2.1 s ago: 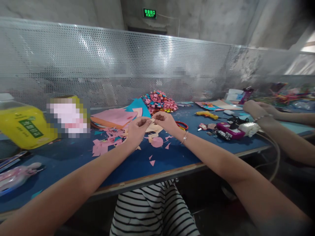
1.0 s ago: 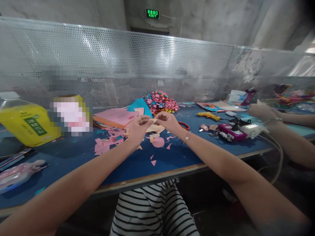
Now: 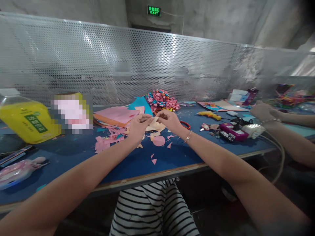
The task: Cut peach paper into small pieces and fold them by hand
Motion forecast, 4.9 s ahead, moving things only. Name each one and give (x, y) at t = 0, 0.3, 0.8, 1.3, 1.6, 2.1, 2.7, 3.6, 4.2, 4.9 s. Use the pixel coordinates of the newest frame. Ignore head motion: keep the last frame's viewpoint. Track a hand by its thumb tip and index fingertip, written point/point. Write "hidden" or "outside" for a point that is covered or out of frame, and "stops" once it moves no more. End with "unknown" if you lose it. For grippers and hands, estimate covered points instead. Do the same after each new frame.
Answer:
left hand: (154, 118)/(152, 118) (154, 118)/(152, 117) (153, 119)/(152, 118) (153, 119)/(152, 118) (154, 120)/(154, 119) (153, 120)/(154, 120) (153, 120)/(153, 120) (153, 120)/(152, 122) (152, 123)/(151, 124) (159, 123)/(157, 123)

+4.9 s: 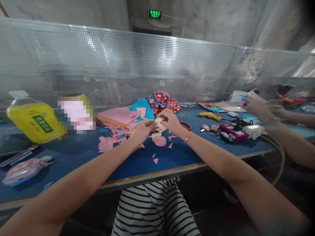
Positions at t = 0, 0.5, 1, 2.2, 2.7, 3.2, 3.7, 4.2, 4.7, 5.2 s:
small peach paper piece: (158, 122) (159, 122) (157, 120) (157, 120) (155, 119) (154, 120) (154, 121) (154, 121) (154, 122) (150, 120)
left hand: (160, 123)/(158, 123) (160, 122)/(159, 121) (158, 120)/(158, 118) (156, 119)/(156, 117) (154, 119)/(155, 117) (154, 119)/(155, 119) (154, 119)/(153, 120) (157, 122)/(154, 118) (157, 121)/(155, 121) (152, 119)/(152, 120)
right hand: (161, 120)/(158, 119) (160, 121)/(160, 121) (158, 119)/(156, 120) (158, 119)/(158, 119) (156, 120)/(156, 114) (156, 120)/(157, 120) (156, 121)/(155, 121) (157, 121)/(157, 120) (156, 122)/(155, 122) (152, 120)/(152, 121)

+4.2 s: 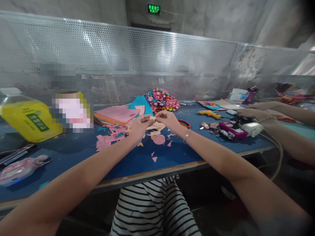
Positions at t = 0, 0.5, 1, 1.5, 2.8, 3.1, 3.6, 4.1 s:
small peach paper piece: (153, 119) (152, 120) (149, 118) (153, 120) (147, 118) (145, 117) (141, 110) (140, 110)
scissors with yellow and red handles: (184, 123) (184, 123) (184, 123) (184, 123) (176, 123) (171, 115) (159, 117) (156, 120)
left hand: (156, 120)/(153, 116) (155, 119)/(154, 119) (151, 117)/(150, 118) (155, 123)/(153, 123) (150, 117)/(146, 120) (148, 114)/(145, 118) (144, 109)/(142, 113) (142, 108)/(142, 111)
right hand: (155, 119)/(155, 118) (155, 121)/(154, 120) (151, 118)/(151, 119) (154, 122)/(155, 124) (173, 125)/(175, 124) (172, 116)/(174, 117) (157, 121)/(158, 122) (154, 124)/(156, 125)

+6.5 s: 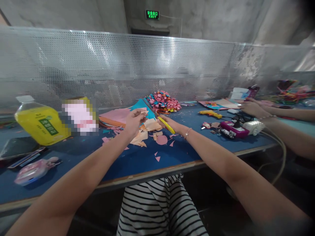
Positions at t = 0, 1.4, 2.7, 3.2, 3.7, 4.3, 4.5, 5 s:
small peach paper piece: (144, 113) (142, 113) (153, 122) (153, 120) (148, 115) (153, 115) (151, 116) (143, 111)
scissors with yellow and red handles: hidden (158, 122) (163, 116) (162, 115) (160, 116) (163, 113) (163, 113) (160, 119)
left hand: (148, 113)/(145, 114) (145, 113)/(145, 114) (151, 121)/(154, 120) (154, 118)/(153, 120) (150, 116)/(150, 117) (155, 118)/(151, 115) (154, 118)/(151, 119) (147, 114)/(143, 114)

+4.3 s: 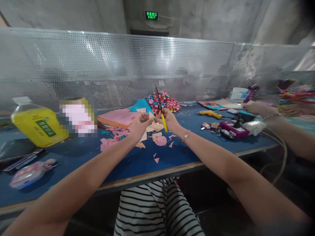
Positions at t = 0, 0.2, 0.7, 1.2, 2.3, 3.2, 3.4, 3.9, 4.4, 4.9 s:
small peach paper piece: (152, 116) (150, 117) (142, 112) (141, 110) (142, 110) (147, 116) (150, 118) (153, 121) stops
scissors with yellow and red handles: (162, 114) (162, 114) (159, 119) (156, 120) (157, 121) (168, 120) (173, 125) stops
left hand: (154, 119)/(150, 116) (153, 119)/(150, 119) (146, 115)/(141, 115) (145, 112)/(142, 112) (146, 112)/(143, 111) (150, 118)/(147, 117) (152, 121)/(150, 119) (155, 124)/(148, 119) (155, 124)/(151, 121) (155, 122)/(153, 121)
right hand: (152, 119)/(159, 115) (153, 119)/(159, 115) (154, 123)/(157, 124) (154, 126)/(157, 127) (153, 125)/(157, 128) (167, 122)/(170, 123) (171, 118)/(173, 119) (154, 123)/(153, 124) (154, 122)/(154, 123) (153, 122)/(155, 122)

